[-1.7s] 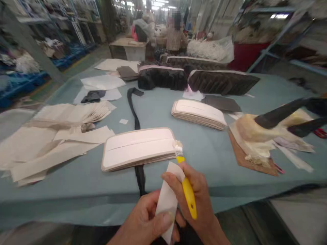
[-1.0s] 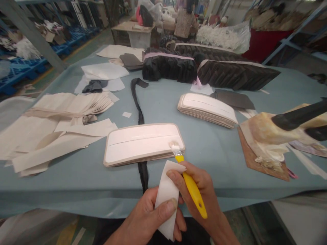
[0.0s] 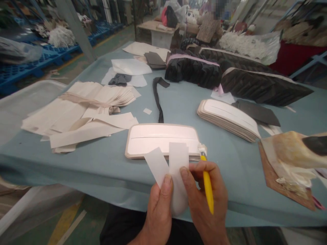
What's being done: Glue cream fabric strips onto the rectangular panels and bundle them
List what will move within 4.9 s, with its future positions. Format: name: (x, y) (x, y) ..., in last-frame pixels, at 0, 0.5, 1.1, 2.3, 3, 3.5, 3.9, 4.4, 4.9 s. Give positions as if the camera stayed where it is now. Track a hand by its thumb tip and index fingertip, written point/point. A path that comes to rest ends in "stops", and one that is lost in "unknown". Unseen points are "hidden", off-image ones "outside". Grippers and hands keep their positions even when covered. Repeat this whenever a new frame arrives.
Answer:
yellow-handled glue brush: (206, 179) (193, 175) (189, 176) (192, 179) (216, 182) (183, 185) (179, 180) (168, 155) (154, 134)
bunch of cream fabric strips: (166, 178) (156, 178) (154, 177) (164, 182) (130, 178) (120, 184) (133, 184) (111, 185) (114, 173)
cream fabric strip: hidden hidden hidden (180, 170) (196, 166) (162, 185) (161, 185) (150, 159) (144, 141)
left hand: (168, 176)/(177, 174) (160, 175)/(176, 177) (158, 179)/(172, 188) (168, 177)/(177, 178) (134, 166)/(140, 178) (122, 178)/(139, 169) (139, 185)/(148, 183) (118, 175)/(120, 183) (118, 166)/(117, 168)
right hand: (184, 169)/(191, 171) (176, 167)/(177, 168) (172, 166)/(171, 164) (171, 167)/(179, 182) (188, 166)/(195, 168) (161, 176)/(162, 184) (159, 177)/(161, 183) (152, 153)/(154, 157) (142, 135)/(146, 141)

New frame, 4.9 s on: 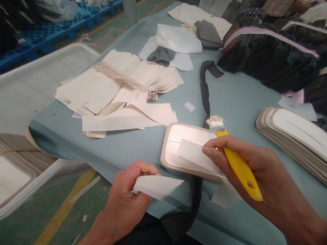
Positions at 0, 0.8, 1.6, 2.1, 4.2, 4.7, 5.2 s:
yellow-handled glue brush: (233, 159) (205, 145) (199, 138) (202, 140) (273, 159) (286, 164) (238, 134)
bunch of cream fabric strips: (153, 186) (169, 178) (169, 171) (173, 159) hidden hidden hidden
cream fabric strip: (207, 162) (186, 148) (187, 149) (192, 147) (208, 150) (203, 151) (208, 148)
left hand: (157, 177)/(156, 181) (156, 173)/(171, 161) (153, 168)/(169, 157) (159, 162)/(173, 147) unknown
right hand: (207, 151)/(208, 161) (191, 141)/(196, 145) (192, 140)/(191, 139) (202, 140)/(194, 139) (258, 157)/(259, 161) (266, 162)/(267, 162) (230, 138)/(229, 137)

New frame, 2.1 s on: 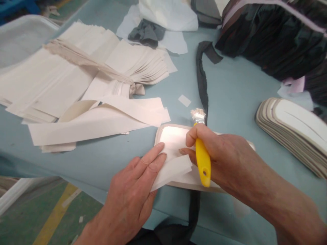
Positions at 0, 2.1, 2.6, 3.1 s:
yellow-handled glue brush: (201, 148) (276, 159) (287, 163) (241, 135)
cream fabric strip: (189, 157) (207, 154) (200, 154) (208, 154)
right hand: (201, 147)/(192, 147) (260, 158)/(261, 161) (267, 161)/(268, 161) (233, 140)/(230, 138)

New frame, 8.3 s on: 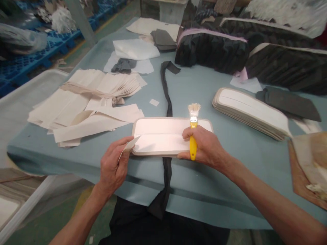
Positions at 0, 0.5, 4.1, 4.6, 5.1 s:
yellow-handled glue brush: (194, 132) (192, 131) outside (323, 170) (209, 126)
bunch of cream fabric strips: (129, 147) (137, 151) hidden hidden (142, 157)
right hand: (178, 153)/(185, 139) (175, 151)/(183, 137) outside unknown

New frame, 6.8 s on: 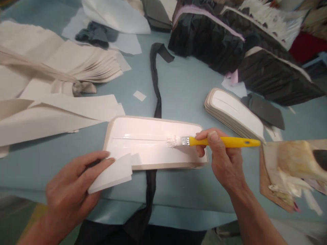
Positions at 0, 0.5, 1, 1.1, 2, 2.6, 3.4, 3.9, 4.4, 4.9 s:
yellow-handled glue brush: (214, 142) (249, 146) (255, 150) (247, 151) (141, 139) (234, 149) (201, 190) (160, 241) (165, 229) (172, 214)
bunch of cream fabric strips: (110, 175) (111, 174) (112, 173) (112, 173) (118, 174) (111, 171) (45, 193) outside outside outside
right hand: (211, 131)/(195, 141) (248, 136)/(229, 145) (244, 139)/(229, 148) (228, 139)/(218, 150) (130, 126)/(130, 143) (229, 137)/(214, 147) unknown

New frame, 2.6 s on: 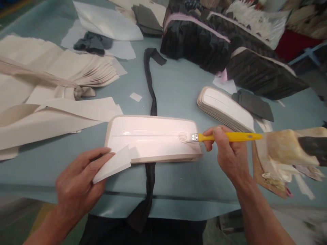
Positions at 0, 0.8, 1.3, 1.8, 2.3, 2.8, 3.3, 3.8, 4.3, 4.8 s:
yellow-handled glue brush: (220, 137) (190, 169) (155, 206) (160, 201) (165, 189) (166, 192) (166, 160) (134, 131) (131, 128) (132, 128)
bunch of cream fabric strips: (112, 165) (55, 183) (86, 235) (118, 235) (127, 222) (131, 196) (130, 202) (90, 204) (112, 182) (112, 181)
cream fabric strip: hidden hidden hidden hidden (130, 172) (131, 159) (141, 159) (120, 147) stops
left hand: (102, 164)/(114, 155) (46, 171)/(85, 162) (72, 224)/(124, 210) (113, 224)/(143, 226) (128, 212)/(149, 212) (133, 199)/(156, 185) (125, 210)/(140, 184) (92, 177)/(94, 167) (102, 166)/(108, 156) (103, 164)/(109, 156)

